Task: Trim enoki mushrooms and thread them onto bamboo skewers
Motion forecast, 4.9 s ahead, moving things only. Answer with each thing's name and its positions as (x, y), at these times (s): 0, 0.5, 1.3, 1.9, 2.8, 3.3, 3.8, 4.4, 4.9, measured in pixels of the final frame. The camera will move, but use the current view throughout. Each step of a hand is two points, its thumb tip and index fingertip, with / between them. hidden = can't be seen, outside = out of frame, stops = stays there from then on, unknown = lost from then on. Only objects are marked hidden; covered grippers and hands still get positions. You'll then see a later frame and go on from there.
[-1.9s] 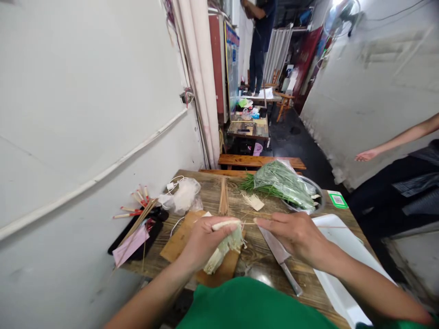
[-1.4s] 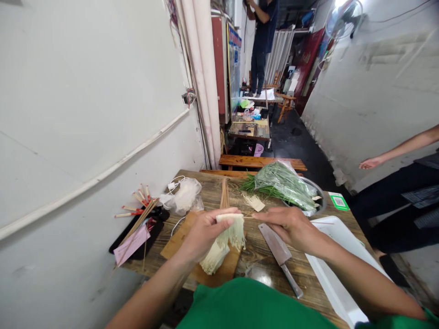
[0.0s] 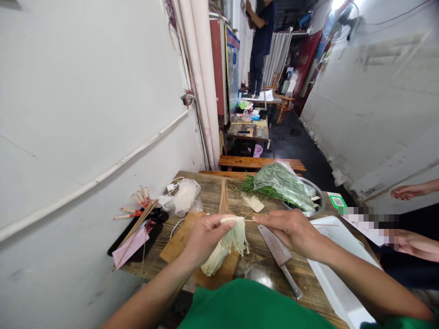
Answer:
flat wide enoki mushroom cluster: (234, 232) (242, 234) (248, 243) (248, 233) (246, 238) (247, 239) (248, 237) (252, 267) (253, 270)
bamboo skewer: (252, 219) (259, 227) (274, 234) (270, 227) (264, 233) (264, 230) (268, 243) hidden hidden
left hand: (236, 223)/(240, 216) (243, 230)/(247, 223) (253, 239)/(260, 232) (249, 231)/(256, 226) (249, 235)/(255, 230) (252, 234)/(256, 229) (237, 247)/(250, 238) (251, 284)/(256, 266) (246, 298)/(259, 285)
right hand: (268, 224)/(253, 221) (270, 231)/(256, 225) (275, 240)/(258, 233) (273, 233)/(262, 228) (269, 237)/(264, 243) (268, 235)/(261, 242) (278, 249)/(259, 236) (286, 293)/(259, 267) (288, 306)/(256, 283)

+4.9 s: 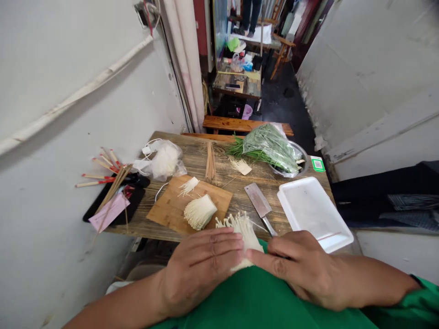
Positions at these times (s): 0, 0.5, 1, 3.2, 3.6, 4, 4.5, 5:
flat wide enoki mushroom cluster: (244, 241) (243, 243) (247, 258) (241, 257) (227, 228) (221, 199) (227, 216) (240, 233)
bamboo skewer: hidden hidden hidden (268, 266) (247, 222) (239, 190) (246, 214) (260, 239)
left hand: (236, 268)/(253, 259) (246, 259)/(258, 235) (249, 276)/(263, 260) (225, 276)/(240, 263) (222, 222)/(223, 220) (216, 187)/(218, 185) (220, 207)/(222, 207) (228, 233)/(234, 228)
right hand: (282, 273)/(248, 254) (265, 250)/(261, 250) (266, 264)/(273, 276) (286, 282)/(254, 253) (252, 228)/(246, 234) (240, 193)/(230, 194) (247, 216)/(231, 211) (263, 246)/(243, 236)

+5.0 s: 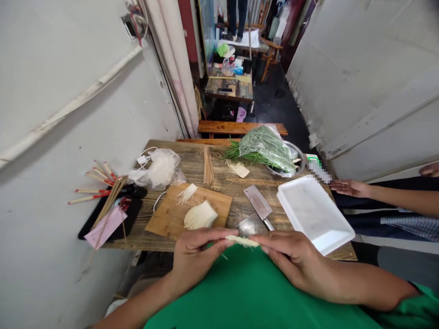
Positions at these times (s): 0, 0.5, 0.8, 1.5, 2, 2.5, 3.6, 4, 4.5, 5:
flat wide enoki mushroom cluster: (242, 241) (239, 245) (240, 249) (238, 253) (239, 254) (244, 257) (221, 216) (226, 221) (228, 222) (228, 208)
bamboo skewer: (263, 246) (260, 249) (263, 252) (260, 256) (261, 258) (265, 261) (248, 210) (251, 214) (251, 216) (252, 200)
left hand: (230, 242)/(236, 236) (227, 247)/(233, 244) (226, 250)/(231, 245) (224, 249)/(225, 246) (228, 255)/(229, 249) (234, 262)/(234, 258) (228, 216)/(232, 205) (237, 227)/(245, 210) (238, 224)/(247, 212) (230, 199)/(236, 187)
right hand: (266, 252)/(245, 243) (264, 254)/(241, 246) (265, 259)/(241, 252) (264, 261)/(242, 260) (265, 264)/(240, 257) (269, 266)/(245, 260) (256, 213)/(244, 214) (259, 218)/(243, 216) (262, 219)/(244, 217) (260, 203)/(246, 202)

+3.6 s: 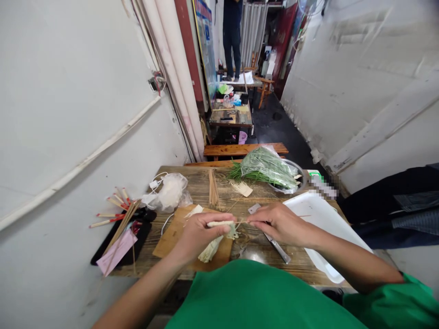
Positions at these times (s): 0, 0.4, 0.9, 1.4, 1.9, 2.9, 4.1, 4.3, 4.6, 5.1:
flat wide enoki mushroom cluster: (224, 228) (228, 231) (230, 232) (229, 219) (235, 217) (217, 188) (221, 183) (224, 184) (226, 187) (222, 182)
bamboo skewer: (247, 222) (249, 225) (249, 226) (250, 212) (254, 212) (227, 205) (218, 199) (219, 198) (222, 195) (226, 192)
left hand: (230, 227)/(233, 218) (237, 236)/(244, 221) (238, 234)/(246, 223) (230, 211)/(236, 201) (238, 214)/(243, 209) (212, 192)/(213, 188) (213, 177)/(215, 183) (215, 180)/(218, 187) (219, 182)/(221, 189) (219, 180)/(214, 175)
right hand: (253, 224)/(244, 226) (256, 228)/(242, 226) (259, 229)/(243, 227) (256, 215)/(245, 214) (259, 215)/(247, 213) (223, 206)/(218, 205) (218, 200)/(213, 203) (220, 201)/(216, 204) (222, 203)/(218, 205) (228, 192)/(221, 194)

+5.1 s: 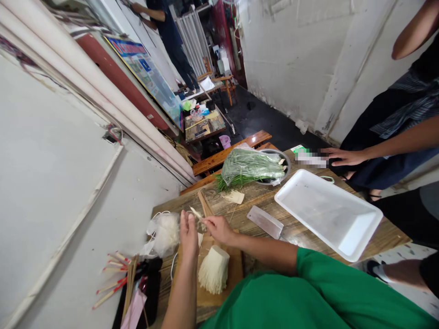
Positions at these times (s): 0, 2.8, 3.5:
flat wide enoki mushroom cluster: (197, 215) (261, 128) (207, 227)
bamboo skewer: (204, 222) (282, 141) (229, 218)
right hand: (205, 222)/(200, 226) (288, 156)/(287, 157) (241, 218)/(243, 224)

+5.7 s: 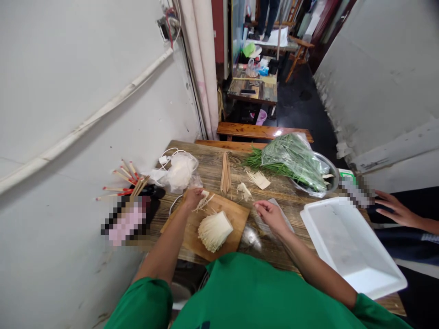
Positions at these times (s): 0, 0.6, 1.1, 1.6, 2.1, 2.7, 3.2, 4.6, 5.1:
flat wide enoki mushroom cluster: (244, 191) (233, 186) (221, 192) (232, 187) (206, 189) (194, 188) (196, 187) (231, 174) (221, 188)
bamboo skewer: (255, 204) (244, 196) (238, 198) (244, 196) (215, 196) hidden hidden (237, 186) (232, 200)
small enoki mushroom clump: (203, 198) (198, 202) (199, 202) (198, 202) (197, 202) (198, 206) (200, 205) (224, 199) (223, 214)
right hand: (255, 205)/(254, 206) (243, 198)/(246, 202) (239, 200)/(237, 202) (242, 198)/(240, 201) (213, 201)/(213, 199) (199, 205)/(200, 203) (202, 204)/(202, 204) (229, 191)/(230, 193) (225, 209)/(224, 210)

